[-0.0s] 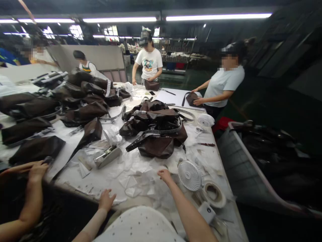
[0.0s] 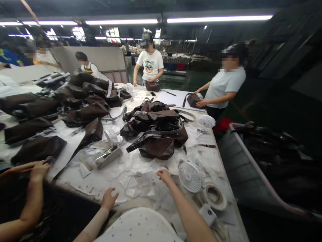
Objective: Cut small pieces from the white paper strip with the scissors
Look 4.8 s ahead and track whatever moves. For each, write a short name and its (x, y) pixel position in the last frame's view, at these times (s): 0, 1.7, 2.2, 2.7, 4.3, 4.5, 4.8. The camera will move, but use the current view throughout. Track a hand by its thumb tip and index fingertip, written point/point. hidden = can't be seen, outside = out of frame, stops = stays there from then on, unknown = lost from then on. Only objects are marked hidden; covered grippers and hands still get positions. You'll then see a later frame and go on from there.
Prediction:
long white paper strip: (140, 189) (158, 165) (153, 170) (153, 171) (142, 174) (131, 185) (130, 188)
right hand: (157, 171)/(157, 172) (211, 127)/(208, 124) (235, 135)/(229, 131) (226, 143)/(224, 140) (193, 143)/(193, 143) (190, 142)/(189, 141) (188, 140)/(185, 141)

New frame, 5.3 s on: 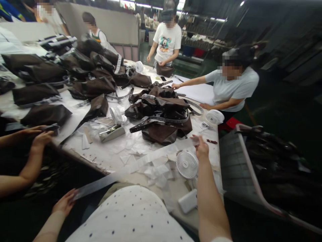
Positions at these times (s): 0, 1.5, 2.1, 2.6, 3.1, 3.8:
long white paper strip: (138, 163) hidden (185, 183) (129, 183) (159, 150) (157, 156)
small white paper piece: hidden hidden hidden (148, 139) (161, 145) (160, 150)
left hand: (76, 194)/(76, 190) (111, 153)/(111, 154) (133, 158)/(132, 160) (143, 141)/(144, 141) (157, 148)/(155, 149) (158, 151)/(156, 152)

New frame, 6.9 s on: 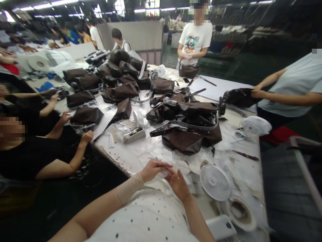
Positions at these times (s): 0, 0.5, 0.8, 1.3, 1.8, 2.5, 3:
long white paper strip: (164, 175) (158, 170) (157, 169) (157, 170) (152, 164) (151, 160) (154, 170)
small white paper piece: (165, 172) (159, 158) (160, 146) (165, 143) (154, 142) (157, 136) (160, 151)
left hand: (169, 168)/(172, 166) (163, 152)/(166, 148) (163, 151)/(167, 146) (162, 156)/(171, 154) (156, 147)/(159, 141) (157, 140)/(160, 137) (162, 153)/(165, 149)
right hand: (177, 167)/(165, 166) (155, 179)/(151, 179) (155, 182)/(151, 182) (154, 183)/(152, 183) (151, 182)/(150, 182) (151, 172)/(155, 173) (157, 177)/(157, 181)

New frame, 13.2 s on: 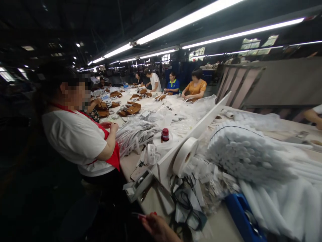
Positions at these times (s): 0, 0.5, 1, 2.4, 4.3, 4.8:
red-handled scissors: (144, 217) (137, 195) outside hidden hidden hidden
right hand: (148, 213)/(147, 215) (139, 199)/(135, 200) outside unknown

